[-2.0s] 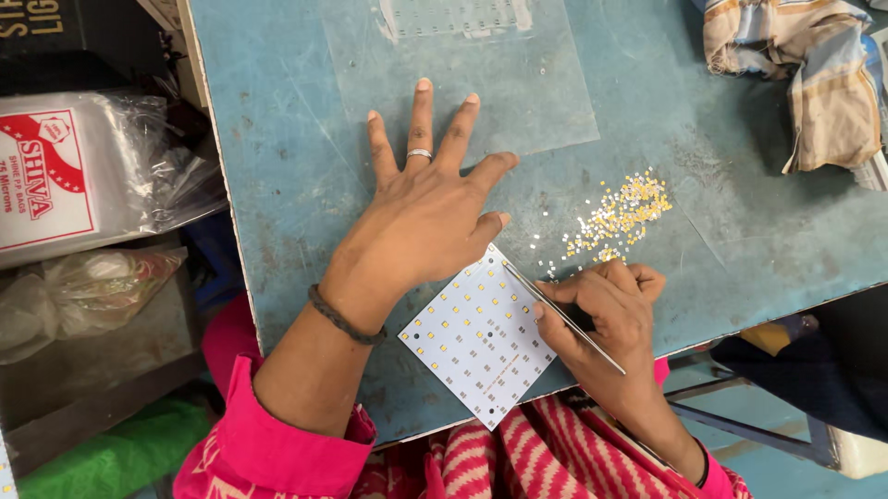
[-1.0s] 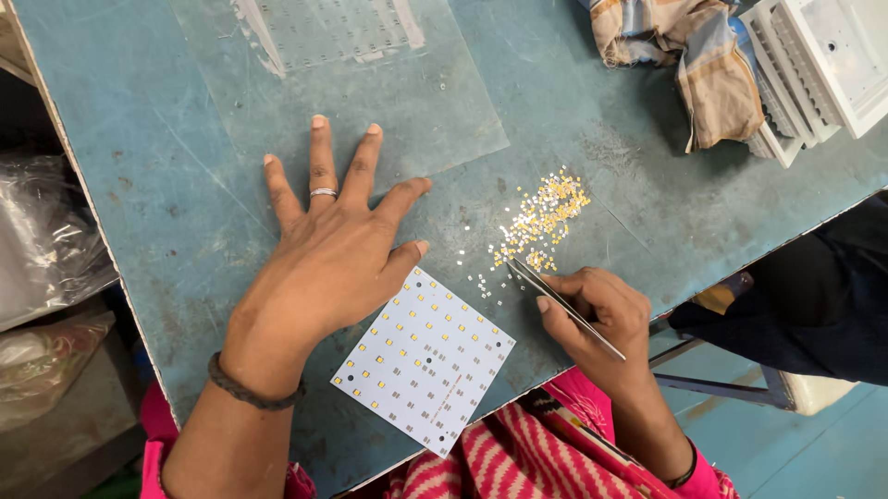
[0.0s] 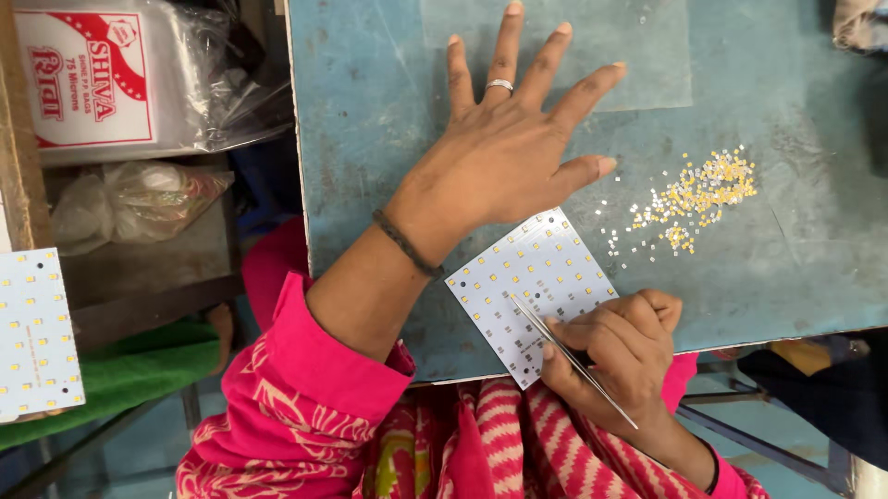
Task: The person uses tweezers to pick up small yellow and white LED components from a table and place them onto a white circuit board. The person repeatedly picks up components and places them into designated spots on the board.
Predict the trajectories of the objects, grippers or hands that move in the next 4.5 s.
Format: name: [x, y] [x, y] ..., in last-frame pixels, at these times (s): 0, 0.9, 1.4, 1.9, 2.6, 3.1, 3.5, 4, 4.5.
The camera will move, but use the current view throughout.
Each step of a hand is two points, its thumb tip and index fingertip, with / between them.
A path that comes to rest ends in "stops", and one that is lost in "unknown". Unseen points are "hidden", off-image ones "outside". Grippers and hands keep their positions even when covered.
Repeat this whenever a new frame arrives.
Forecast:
metal tweezers: [574, 360] [731, 319] [698, 319] [705, 308] [602, 350] [611, 355] [571, 343] [573, 344] [737, 280]
left hand: [602, 168]/[612, 65] [593, 175]/[599, 77] [587, 176]/[596, 83] [586, 175]/[594, 83] [591, 168]/[606, 67] [591, 170]/[608, 69] [590, 174]/[607, 70] [587, 174]/[604, 71] [584, 175]/[599, 80]
right hand: [547, 339]/[559, 330] [702, 290]/[713, 290] [671, 297]/[688, 288] [679, 289]/[696, 278] [578, 328]/[593, 321] [580, 325]/[595, 316] [541, 323]/[557, 312] [548, 327]/[564, 317] [714, 259]/[733, 257]

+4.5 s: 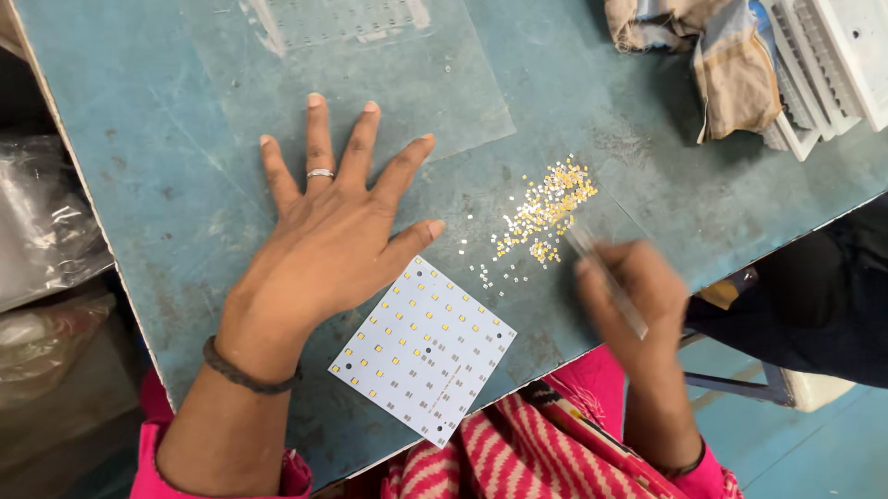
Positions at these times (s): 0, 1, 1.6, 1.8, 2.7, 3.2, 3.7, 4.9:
metal tweezers: [608, 281] [591, 320] [526, 388] [527, 389] [583, 324] [577, 322] [514, 393] [604, 310]
right hand: [585, 267]/[599, 261] [560, 310]/[569, 302] [500, 372]/[511, 364] [504, 372]/[517, 363] [557, 307]/[572, 304] [555, 307]/[570, 302] [487, 375]/[499, 368] [576, 292]/[588, 292]

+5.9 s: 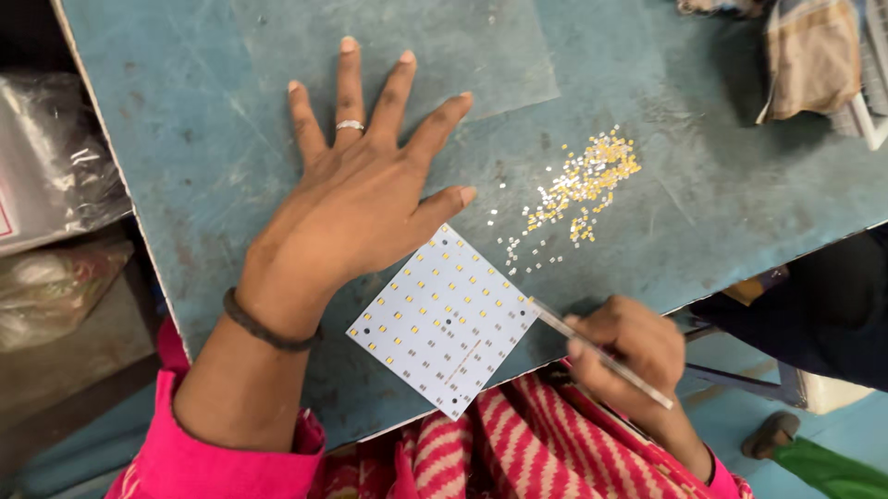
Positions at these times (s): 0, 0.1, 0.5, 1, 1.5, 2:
metal tweezers: [599, 352] [585, 367] [579, 370] [594, 358] [618, 330] [623, 307]
small yellow LED chip: [529, 299] [512, 315] [510, 315] [521, 311] stops
right hand: [572, 329]/[587, 325] [561, 345]/[577, 341] [551, 348]/[566, 344] [560, 335]/[573, 324] [598, 298]/[612, 289] [601, 288]/[617, 278]

